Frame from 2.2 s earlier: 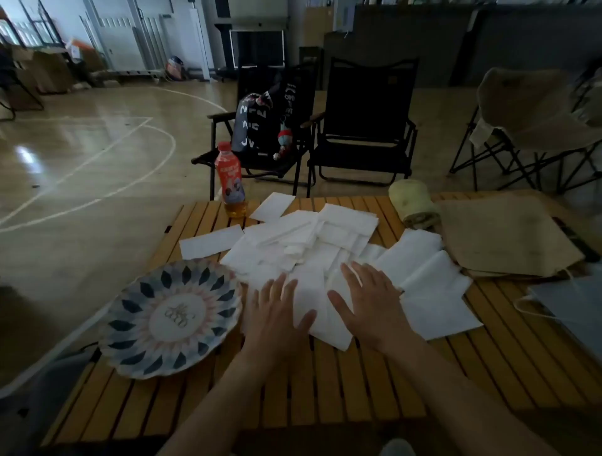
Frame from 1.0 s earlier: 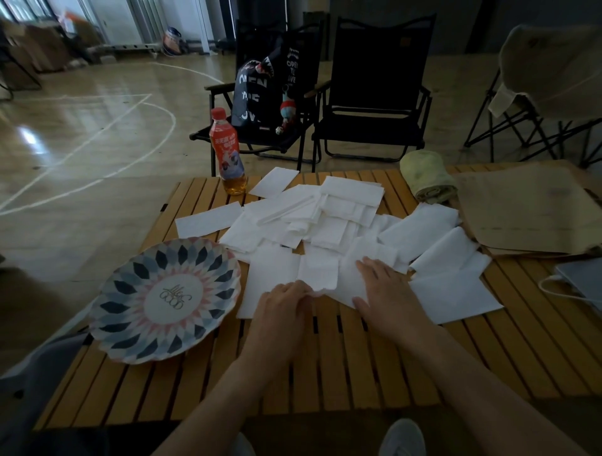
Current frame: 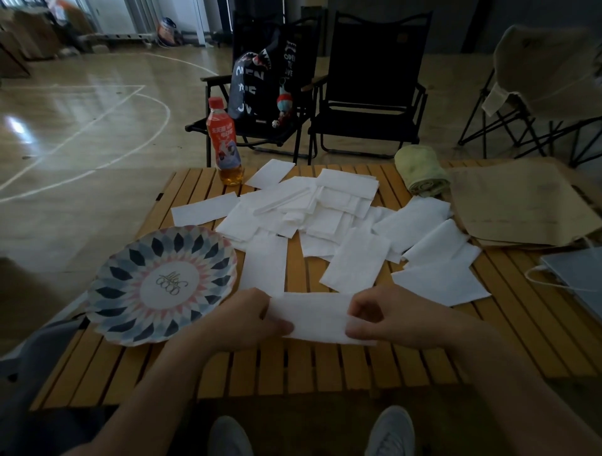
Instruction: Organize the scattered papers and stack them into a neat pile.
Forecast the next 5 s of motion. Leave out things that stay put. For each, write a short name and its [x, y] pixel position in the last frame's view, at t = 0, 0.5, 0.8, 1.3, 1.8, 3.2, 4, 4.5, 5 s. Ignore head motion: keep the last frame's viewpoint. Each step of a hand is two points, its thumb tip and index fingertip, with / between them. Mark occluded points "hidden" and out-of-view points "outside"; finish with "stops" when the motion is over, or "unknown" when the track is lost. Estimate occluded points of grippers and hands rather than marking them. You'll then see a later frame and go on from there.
white folded paper napkin: [320, 317] [315, 323] [314, 318] [318, 317] [329, 331] hidden hidden hidden hidden
white folded paper napkin: [264, 266] [264, 266] [264, 266] [264, 261] [293, 271] [330, 326] [321, 333] [317, 309] [317, 309]
left hand: [291, 324]/[277, 323] [282, 311]/[270, 312] [293, 319]/[282, 293] [273, 286]/[270, 277] [316, 289]/[317, 290] [303, 300]/[296, 305] [312, 307]/[311, 284] [311, 318]/[307, 286] [305, 314]/[300, 281]
right hand: [343, 329]/[346, 325] [345, 313]/[350, 296] [332, 315]/[334, 290] [333, 330]/[335, 309] [313, 283]/[316, 281] [368, 307]/[373, 307] [359, 305]/[368, 294] [369, 282]/[357, 279] [369, 270]/[365, 271]

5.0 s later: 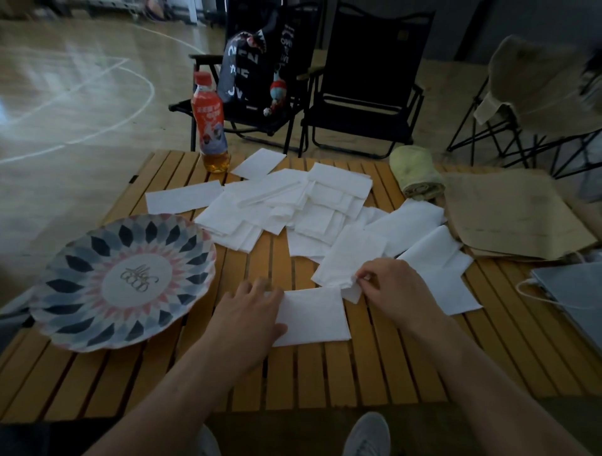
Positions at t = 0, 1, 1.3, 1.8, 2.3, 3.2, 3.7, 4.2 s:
white folded paper napkin: [350, 258] [353, 261] [354, 261] [356, 260] [329, 264] [300, 318] stops
white folded paper napkin: hidden hidden hidden hidden [347, 277] [347, 277] [347, 259] [358, 258]
left hand: [289, 320]/[285, 283] [292, 324]/[293, 285] [292, 324]/[293, 284] [294, 324]/[293, 283] [294, 264]/[281, 262] [266, 295]/[256, 289] [271, 294]/[263, 278] [286, 289]/[278, 267]
right hand: [360, 275]/[356, 276] [345, 292]/[348, 286] [352, 288]/[352, 287] [361, 264]/[360, 267] [370, 241]/[351, 237] [330, 308]/[343, 314] [343, 290]/[341, 281] [362, 250]/[358, 255]

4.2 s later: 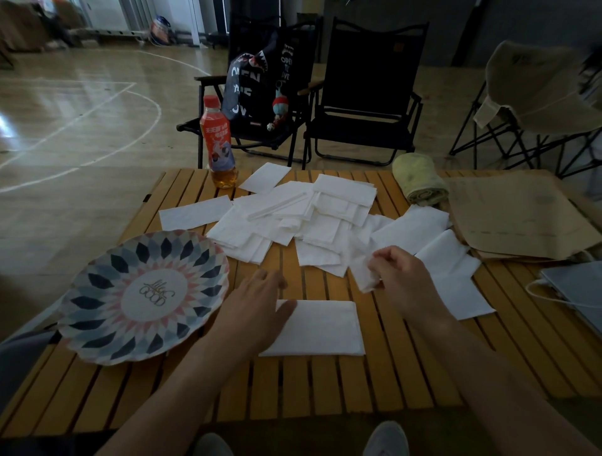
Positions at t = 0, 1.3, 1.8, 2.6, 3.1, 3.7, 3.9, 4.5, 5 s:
white folded paper napkin: [367, 265] [309, 326] [315, 304] [324, 301] [314, 287] [287, 281] [287, 281] [287, 281] hidden
white folded paper napkin: [456, 298] [456, 298] [456, 298] [449, 296] [415, 288] [361, 273] [352, 283] [323, 279] [308, 292]
left hand: [298, 297]/[288, 277] [275, 295]/[270, 294] [304, 322]/[299, 297] [310, 308]/[305, 282] [314, 302]/[301, 272] [344, 285]/[335, 266] [338, 274]/[340, 275] [284, 243]/[281, 245] [276, 261]/[271, 253]
right hand: [370, 257]/[366, 262] [342, 299]/[347, 300] [322, 321]/[322, 297] [413, 289]/[398, 275] [386, 269]/[390, 271] [341, 277]/[338, 246] [332, 277]/[330, 245] [348, 272]/[350, 266] [330, 285]/[340, 275]

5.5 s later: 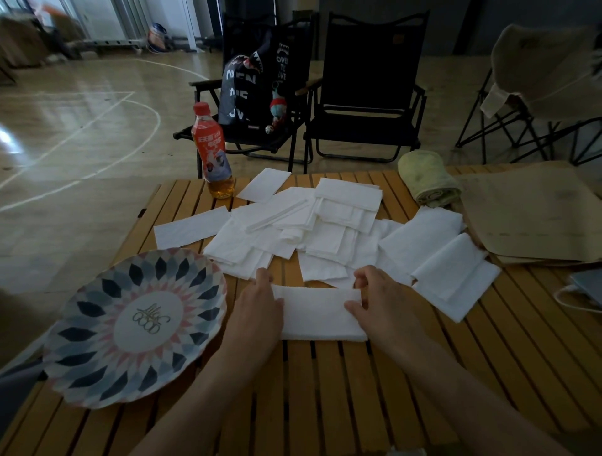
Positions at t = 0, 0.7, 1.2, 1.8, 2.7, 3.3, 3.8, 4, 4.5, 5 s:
white folded paper napkin: [449, 266] [457, 259] [454, 264] [453, 260] [378, 245] [313, 307] [315, 314] [314, 316] [316, 325] [316, 325]
left hand: [278, 292]/[269, 273] [292, 301]/[286, 284] [291, 300]/[286, 284] [295, 297]/[290, 281] [322, 266]/[306, 255] [282, 282]/[274, 301] [280, 291]/[269, 293] [278, 291]/[268, 298] [296, 295]/[286, 282] [297, 297]/[290, 283]
right hand: [345, 298]/[353, 274] [417, 274]/[434, 262] [413, 268]/[429, 267] [437, 242]/[446, 245] [425, 224]/[416, 219] [355, 292]/[363, 298] [354, 300]/[360, 306] [353, 301]/[360, 309] [381, 273]/[380, 259] [405, 274]/[400, 262]

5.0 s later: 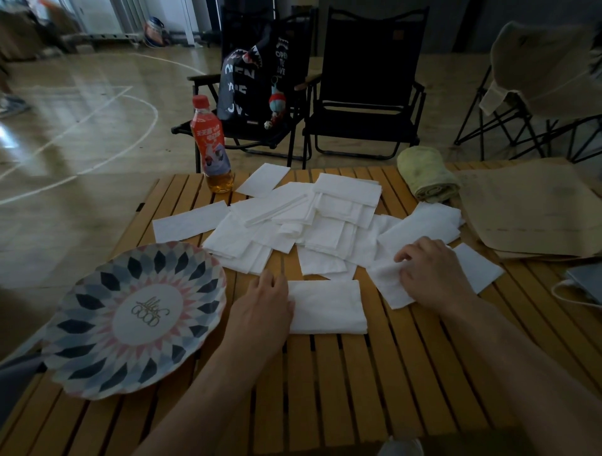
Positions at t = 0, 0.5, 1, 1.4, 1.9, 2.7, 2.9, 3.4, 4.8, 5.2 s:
white folded paper napkin: [409, 278] [412, 286] [415, 296] [409, 266] [413, 246] [331, 293] [323, 291] [317, 304] [320, 321] [320, 321]
white folded paper napkin: hidden hidden hidden hidden hidden hidden hidden [410, 283] [367, 278] [332, 284]
left hand: [297, 290]/[289, 277] [296, 296]/[291, 278] [291, 305]/[290, 281] [295, 298]/[291, 278] [295, 291]/[288, 280] [303, 269]/[300, 272] [286, 269]/[288, 285] [277, 286]/[268, 292] [310, 267]/[292, 253] [290, 272]/[287, 290]
right hand: [404, 269]/[398, 256] [405, 259]/[405, 262] [410, 270]/[405, 264] [419, 245]/[421, 242] [448, 226]/[448, 224] [348, 273]/[349, 265] [355, 274]/[355, 263] [342, 283]/[352, 273] [376, 256]/[374, 259] [357, 267]/[356, 268]

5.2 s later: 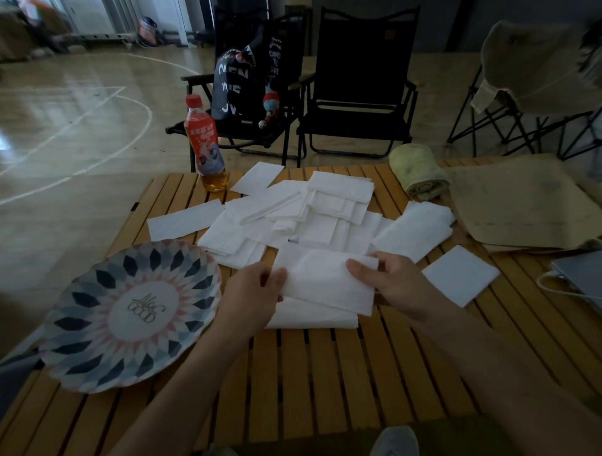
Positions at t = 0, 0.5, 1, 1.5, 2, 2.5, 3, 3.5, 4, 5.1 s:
white folded paper napkin: [325, 277] [307, 298] [315, 301] [315, 301] [315, 301] [315, 301] [315, 301] [315, 301] [315, 301] hidden
white folded paper napkin: [460, 275] [460, 275] [457, 272] [459, 289] [442, 298] [444, 298] [445, 301] [443, 301] [404, 317] [300, 300]
left hand: [284, 267]/[281, 285] [272, 291]/[263, 293] [296, 298]/[291, 279] [293, 301]/[289, 281] [293, 299]/[290, 281] [294, 299]/[290, 278] [292, 298]/[290, 279] [292, 301]/[288, 280] [322, 278]/[316, 278] [266, 290]/[255, 288]
right hand: [348, 261]/[348, 262] [328, 282]/[340, 272] [398, 294]/[401, 278] [420, 283]/[433, 291] [421, 294]/[416, 273] [417, 288]/[421, 276] [418, 291]/[422, 279] [420, 291]/[423, 279] [390, 278]/[384, 277] [339, 284]/[350, 272]

